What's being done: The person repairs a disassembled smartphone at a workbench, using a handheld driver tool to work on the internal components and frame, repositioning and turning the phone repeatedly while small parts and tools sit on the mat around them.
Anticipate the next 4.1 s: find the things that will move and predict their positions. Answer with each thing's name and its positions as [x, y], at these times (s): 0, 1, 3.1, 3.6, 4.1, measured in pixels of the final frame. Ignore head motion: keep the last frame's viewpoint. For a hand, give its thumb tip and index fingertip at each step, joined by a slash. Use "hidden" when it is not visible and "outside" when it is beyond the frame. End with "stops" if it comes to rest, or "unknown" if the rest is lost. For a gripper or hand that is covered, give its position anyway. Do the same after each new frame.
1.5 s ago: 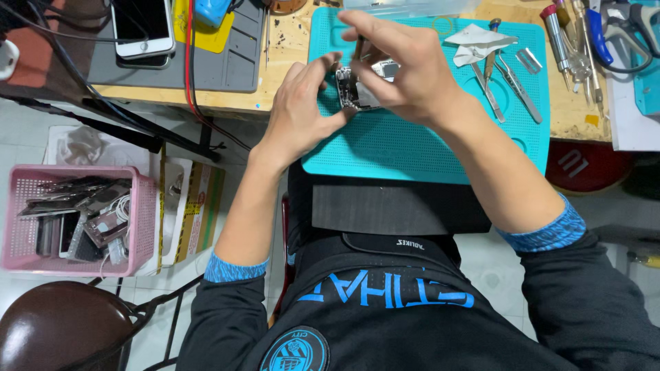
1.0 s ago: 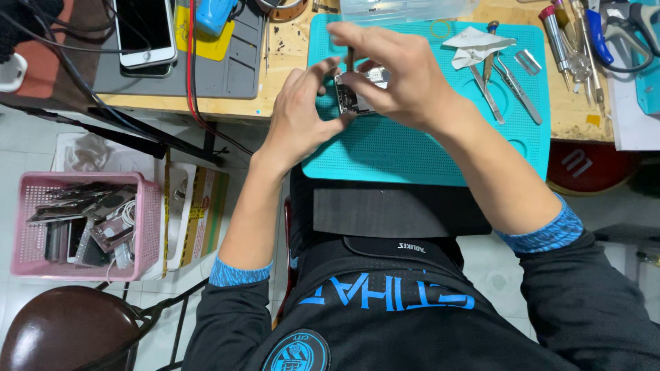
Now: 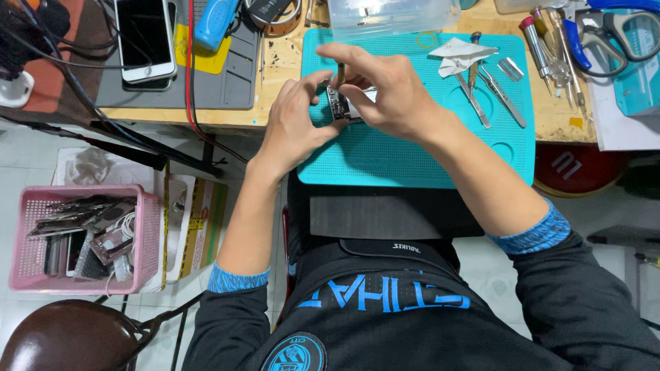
opened smartphone chassis: [363, 99] [384, 92] [377, 88] [376, 93] [380, 89]
brass precision screwdriver: [340, 75] [441, 11] hidden [423, 42] [454, 37]
left hand: [343, 126]/[330, 76] [366, 120]/[359, 61] [333, 45]/[327, 29] [342, 111]/[326, 63] [342, 122]/[340, 68]
right hand: [346, 89]/[324, 46] [434, 15]/[449, 0] unknown

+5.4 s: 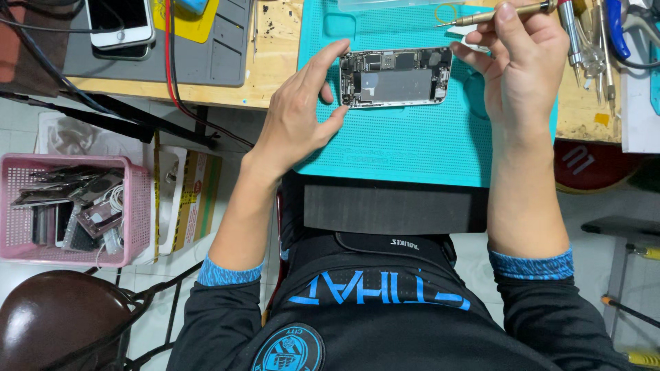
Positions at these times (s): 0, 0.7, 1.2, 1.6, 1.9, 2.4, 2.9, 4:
brass precision screwdriver: [495, 15] [497, 21] [505, 22] [503, 25] [504, 26] [516, 24] [528, 24] [532, 25]
left hand: [344, 110]/[344, 42] [345, 111]/[344, 33] [344, 110]/[345, 33] [345, 110]/[345, 34] [345, 110]/[348, 33] [345, 110]/[364, 33] [350, 108]/[372, 35] [352, 111]/[359, 50]
right hand: [510, 7]/[489, 15] [511, 14]/[490, 25] [519, 14]/[500, 22] [518, 17]/[501, 24] [515, 16]/[497, 26] [534, 15]/[516, 21] [547, 16]/[524, 23] [555, 17]/[533, 18]

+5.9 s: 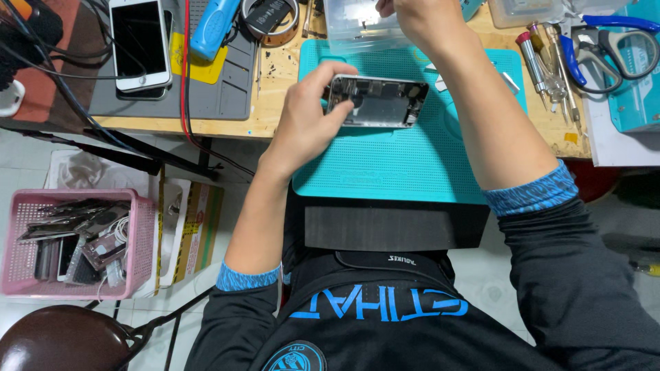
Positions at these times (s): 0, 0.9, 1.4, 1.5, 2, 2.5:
opened smartphone chassis: [377, 102] [373, 131] [355, 112] [354, 112] [355, 104] [375, 103]
left hand: [350, 103]/[351, 71] [361, 122]/[351, 113] [338, 112]/[339, 98] [336, 114]/[337, 98] [349, 116]/[356, 83] [369, 101]/[376, 71]

